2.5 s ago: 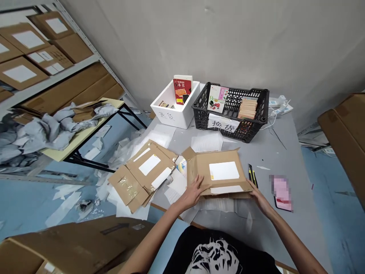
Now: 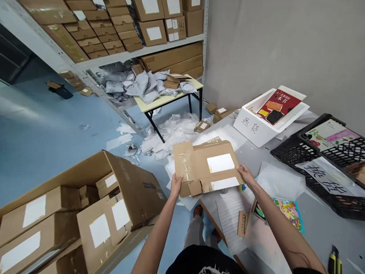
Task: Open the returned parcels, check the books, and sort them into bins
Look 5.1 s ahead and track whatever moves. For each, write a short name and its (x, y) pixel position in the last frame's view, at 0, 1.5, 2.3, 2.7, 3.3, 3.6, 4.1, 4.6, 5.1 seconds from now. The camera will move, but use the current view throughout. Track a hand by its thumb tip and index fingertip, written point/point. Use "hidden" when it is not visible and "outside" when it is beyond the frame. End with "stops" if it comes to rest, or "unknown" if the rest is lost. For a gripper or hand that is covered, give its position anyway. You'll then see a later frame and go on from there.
flattened cardboard box with yellow-marked label: (207, 167) hidden (203, 167) (202, 165) (149, 158) (153, 165) (177, 163) hidden hidden
flattened cardboard box with blue-marked label: hidden hidden hidden hidden (206, 166) (207, 163) (255, 135) (201, 169) (202, 171)
left hand: (183, 174)/(181, 172) (189, 175)/(184, 171) (182, 169)/(181, 170) (182, 167)/(179, 163) (132, 169)/(126, 167) (134, 174)/(130, 172) (156, 167)/(153, 165) (177, 169)/(180, 171) (179, 169)/(179, 167)

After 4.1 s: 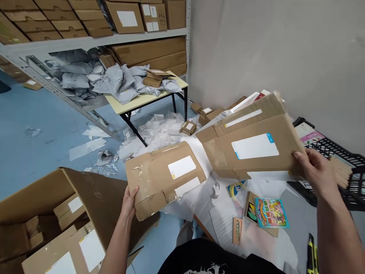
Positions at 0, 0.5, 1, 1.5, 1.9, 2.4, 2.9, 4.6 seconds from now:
flattened cardboard box with blue-marked label: (250, 145) (193, 180) (194, 181) (192, 177) (191, 163) (231, 187) outside outside
left hand: (140, 186)/(136, 182) (167, 182)/(170, 184) (169, 183)/(168, 179) (171, 182)/(168, 180) (163, 168)/(160, 168) (206, 177)/(199, 172) outside outside
right hand: (298, 154)/(297, 158) (222, 169)/(223, 173) (222, 172)/(223, 176) (221, 171)/(221, 173) (225, 162)/(226, 166) (297, 228)/(289, 224) unknown

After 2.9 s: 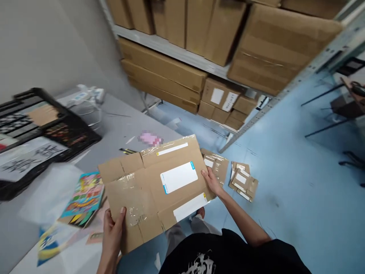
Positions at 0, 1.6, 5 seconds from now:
flattened cardboard box with blue-marked label: (160, 190) (251, 187) (238, 173)
stack of flattened cardboard boxes: (214, 166) (217, 159) (240, 201)
left hand: (124, 208)/(119, 209) (204, 161)/(200, 160) (233, 197)/(233, 190)

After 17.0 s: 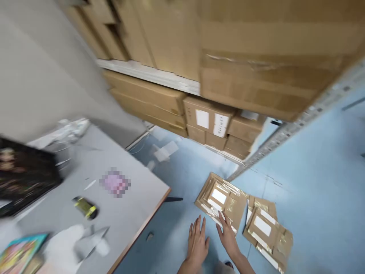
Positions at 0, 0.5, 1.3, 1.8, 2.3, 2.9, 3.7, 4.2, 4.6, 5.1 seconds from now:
colorful children's book: (20, 255) (20, 255) (20, 255) outside outside (10, 270) (46, 261) (46, 261) hidden hidden
left hand: (204, 239)/(206, 218) outside outside outside outside outside outside unknown
right hand: (218, 223)/(217, 211) (127, 262)/(124, 243) outside/(54, 270) (31, 266)/(49, 240) (36, 260)/(55, 242) (25, 252)/(52, 237) outside/(36, 253) outside unknown

